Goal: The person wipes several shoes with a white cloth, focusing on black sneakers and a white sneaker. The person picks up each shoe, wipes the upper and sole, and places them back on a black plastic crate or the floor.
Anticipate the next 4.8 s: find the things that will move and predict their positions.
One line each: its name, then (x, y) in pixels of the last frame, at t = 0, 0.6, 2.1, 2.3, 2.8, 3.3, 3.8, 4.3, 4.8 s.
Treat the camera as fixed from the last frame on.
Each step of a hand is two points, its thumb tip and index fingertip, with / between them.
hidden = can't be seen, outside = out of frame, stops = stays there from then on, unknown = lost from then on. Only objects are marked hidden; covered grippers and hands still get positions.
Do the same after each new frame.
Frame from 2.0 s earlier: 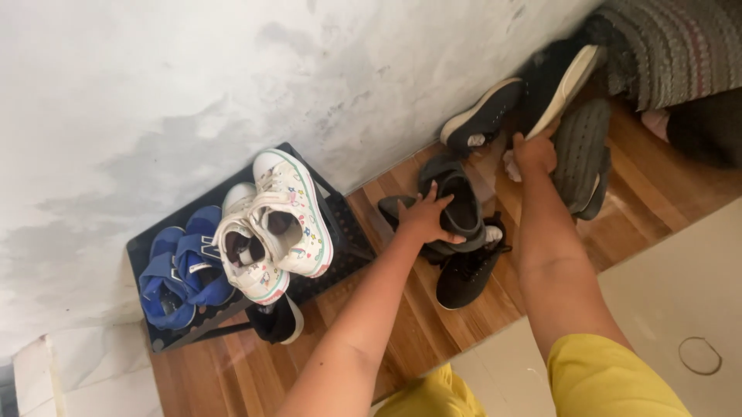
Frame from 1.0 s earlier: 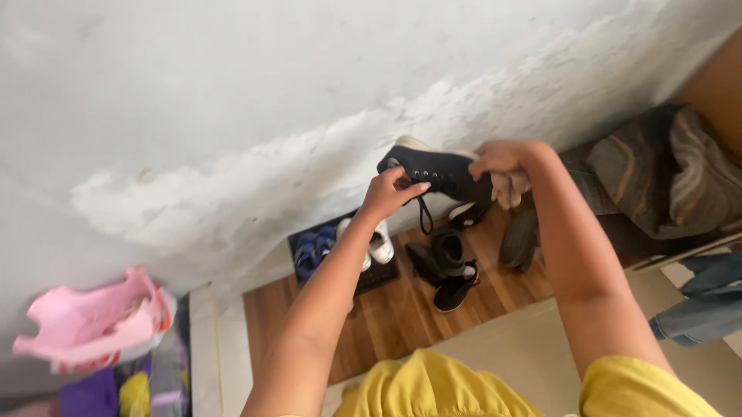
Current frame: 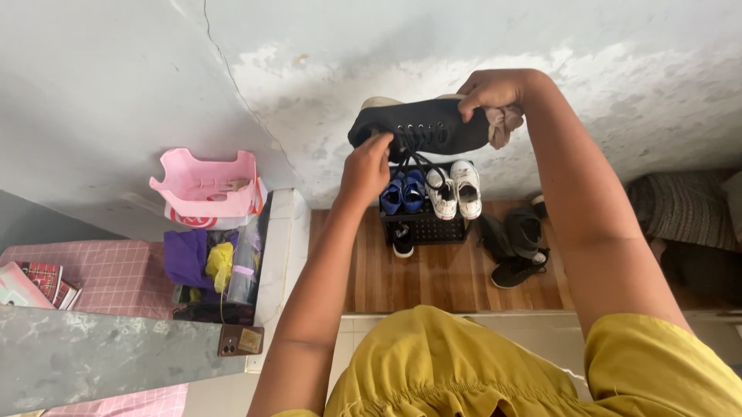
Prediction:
black lace-up sneaker with white sole: (420, 126) (418, 145) (396, 120) (396, 119) (396, 128) (377, 93) (369, 97) (399, 105) (378, 95)
pinkish-white cloth: (502, 125) (504, 64) (415, 103) (448, 84) (420, 95) (391, 107) (385, 109) (409, 43) (374, 121)
left hand: (384, 151)/(391, 135) (375, 154)/(363, 126) (359, 133)/(315, 115) (361, 135)/(321, 115) (363, 152)/(350, 138) (357, 151)/(383, 141) (347, 154)/(377, 142) (364, 152)/(374, 134) (342, 149)/(359, 137)
right hand: (467, 118)/(459, 120) (471, 100)/(477, 74) (419, 108)/(407, 103) (453, 96)/(445, 79) (435, 81)/(425, 86) (404, 130)/(386, 114) (396, 120)/(375, 103) (425, 36)/(406, 33) (395, 135)/(370, 125)

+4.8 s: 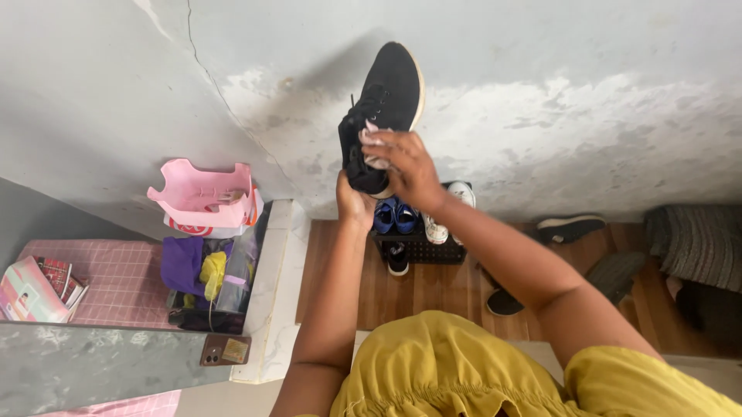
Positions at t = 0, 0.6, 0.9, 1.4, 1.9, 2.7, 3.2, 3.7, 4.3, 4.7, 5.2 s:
black lace-up sneaker with white sole: (384, 116) (383, 121) (408, 123) (393, 115) (417, 112) (411, 98) (406, 93) (416, 102) (421, 119) (406, 112) (421, 133)
pinkish-white cloth: (373, 144) (394, 97) (441, 48) (408, 93) (425, 105) (398, 160) (432, 129) (439, 136) (447, 143) (402, 126) (451, 108)
left hand: (345, 167)/(363, 156) (348, 162)/(358, 150) (361, 169)/(372, 152) (347, 153)/(361, 141) (371, 158)/(380, 140) (368, 147)/(390, 138) (386, 143)/(375, 129) (415, 166)/(397, 133) (421, 160)/(402, 156) (378, 136)/(381, 151) (394, 150)/(394, 167)
right hand: (394, 158)/(369, 148) (405, 118)/(393, 98) (442, 51)/(437, 36) (423, 114)/(408, 97) (428, 119)/(432, 108) (400, 162)/(406, 152) (404, 150)/(426, 108) (429, 114)/(451, 94) (424, 122)/(446, 107) (403, 150)/(408, 133) (453, 107)/(457, 106)

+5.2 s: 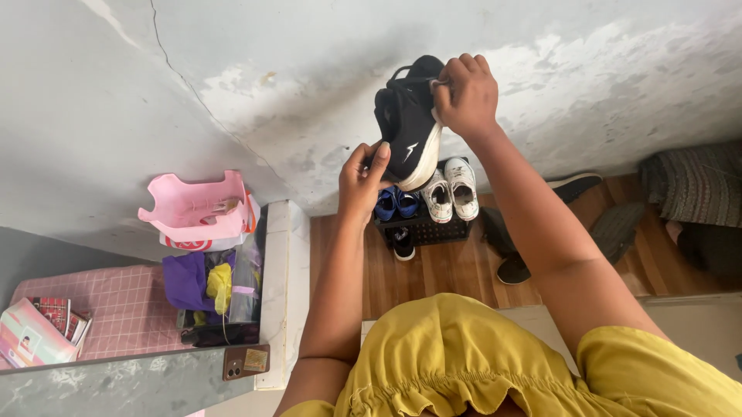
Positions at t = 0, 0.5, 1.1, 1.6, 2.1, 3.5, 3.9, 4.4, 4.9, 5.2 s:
black lace-up sneaker with white sole: (410, 123) (405, 122) (390, 119) (370, 164) (346, 193) (367, 175) (354, 145) (369, 174) (328, 140) (318, 139)
pinkish-white cloth: (437, 90) (397, 147) (387, 157) (381, 131) (371, 135) (354, 166) (359, 168) (353, 163) (358, 167) (375, 187)
left hand: (385, 145)/(387, 162) (374, 153)/(377, 166) (347, 156)/(359, 171) (351, 164)/(352, 157) (349, 162)/(345, 169) (283, 154)/(345, 126) (300, 144)/(333, 125) (318, 149)/(345, 132) (272, 155)/(298, 127) (254, 162)/(278, 122)
right hand: (439, 90)/(443, 87) (399, 146)/(399, 140) (393, 164)/(391, 156) (389, 179)/(386, 141) (367, 142)/(365, 130) (339, 128)/(322, 107) (350, 205)/(358, 165) (347, 128)/(318, 117) (357, 201)/(349, 171) (358, 187)/(374, 155)

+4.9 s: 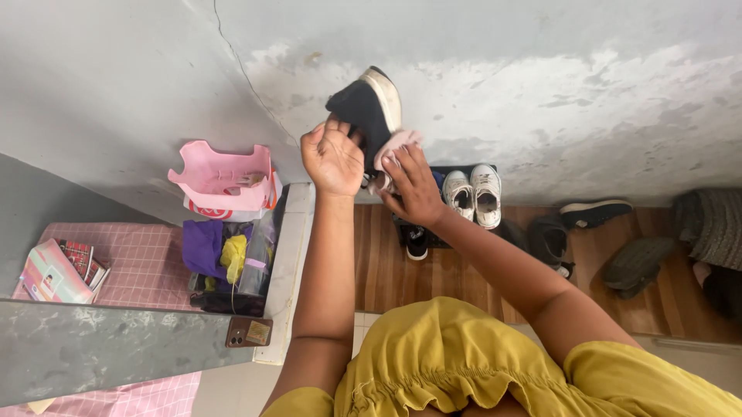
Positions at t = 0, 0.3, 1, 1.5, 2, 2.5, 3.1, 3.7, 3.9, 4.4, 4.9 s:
black lace-up sneaker with white sole: (371, 123) (363, 120) (411, 166) (403, 155) (399, 167) (382, 136) (390, 142) (406, 158) (417, 156) (440, 167) (441, 169)
pinkish-white cloth: (394, 155) (407, 177) (444, 108) (411, 94) (399, 120) (384, 122) (422, 124) (449, 153) (462, 144) hidden hidden
pair of white patterned sneakers: (472, 197) (472, 197) (472, 197) (472, 197) (472, 197) (472, 197) (472, 197) (472, 197) (472, 197) (472, 197) (494, 190)
left hand: (316, 128)/(344, 106) (298, 132)/(327, 98) (407, 214)/(392, 127) (401, 185)/(382, 131) (386, 187)/(378, 145) (367, 180)/(372, 157) (385, 160)/(388, 146) (402, 176)/(403, 160) (398, 181)/(413, 172) (425, 184)/(433, 179) (427, 185)/(435, 180)
right hand: (387, 189)/(386, 158) (390, 175)/(413, 146) (435, 117)/(427, 99) (386, 117)/(410, 55) (385, 114)/(393, 128) (403, 151)/(382, 138) (408, 135)/(416, 117) (428, 151)/(426, 127) (477, 126)/(458, 117) (466, 222)/(467, 205) (464, 229)/(462, 212)

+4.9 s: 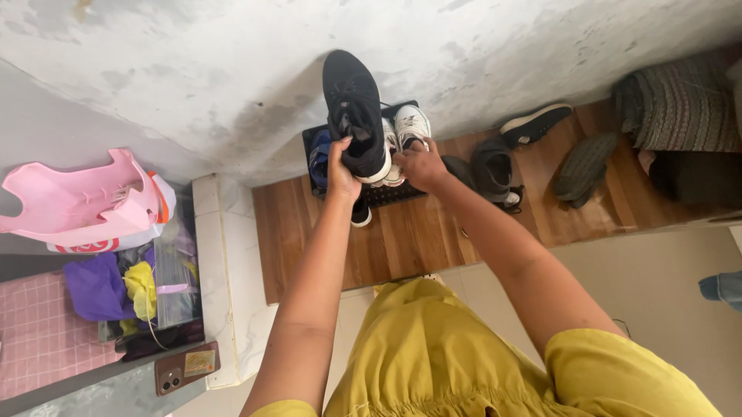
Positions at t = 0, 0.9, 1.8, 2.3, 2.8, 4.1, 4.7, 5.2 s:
black lace-up sneaker with white sole: (356, 116) (266, 173) (303, 165) (320, 94) (347, 74) (371, 87) (347, 85) (317, 62)
pinkish-white cloth: hidden (310, 201) (339, 190) (365, 131) (397, 23) (343, 44) (323, 78) outside
pair of white patterned sneakers: (405, 141) (362, 231) (347, 217) (365, 260) stops
left hand: (344, 140)/(353, 130) (251, 200)/(267, 183) (284, 191)/(301, 179) (288, 130)/(315, 113) (325, 111)/(349, 97) (352, 136)/(345, 93) (332, 133)/(323, 94) (312, 127)/(300, 76)
right hand: (401, 175)/(395, 157) (385, 252)/(375, 238) (377, 213)/(367, 194) (368, 129)/(362, 129) (388, 42)/(400, 23) (320, 40)/(317, 38) (302, 72)/(302, 80) (355, 25)/outside

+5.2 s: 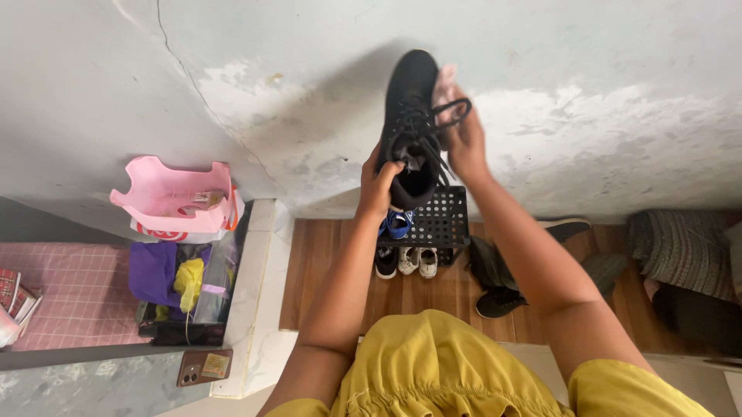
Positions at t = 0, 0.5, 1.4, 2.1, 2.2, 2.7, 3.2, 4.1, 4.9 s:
black lace-up sneaker with white sole: (413, 129) (421, 158) (440, 214) (444, 215) (444, 217) (518, 267) (456, 275) hidden (402, 251)
pinkish-white cloth: (445, 90) (457, 221) (475, 245) (481, 249) (482, 250) (575, 283) (496, 289) (472, 292) (467, 245)
pair of white patterned sneakers: (417, 261) (417, 261) (417, 261) (417, 261) (417, 261) (439, 217) (447, 197) (449, 100) (433, 165)
left hand: (399, 165)/(397, 135) (427, 186)/(399, 148) (410, 220)/(405, 213) (425, 251)/(422, 250) (430, 263)/(429, 262) (423, 269)/(428, 251) (420, 254)/(416, 247) (426, 223)/(421, 216) (378, 240)/(377, 226)
right hand: (443, 115)/(449, 93) (444, 177)/(448, 157) (456, 215)/(463, 206) (447, 241)/(446, 222) (456, 243)/(458, 228) (542, 283)/(539, 275) (469, 295)/(461, 280) (460, 281)/(465, 282) (445, 227)/(457, 207)

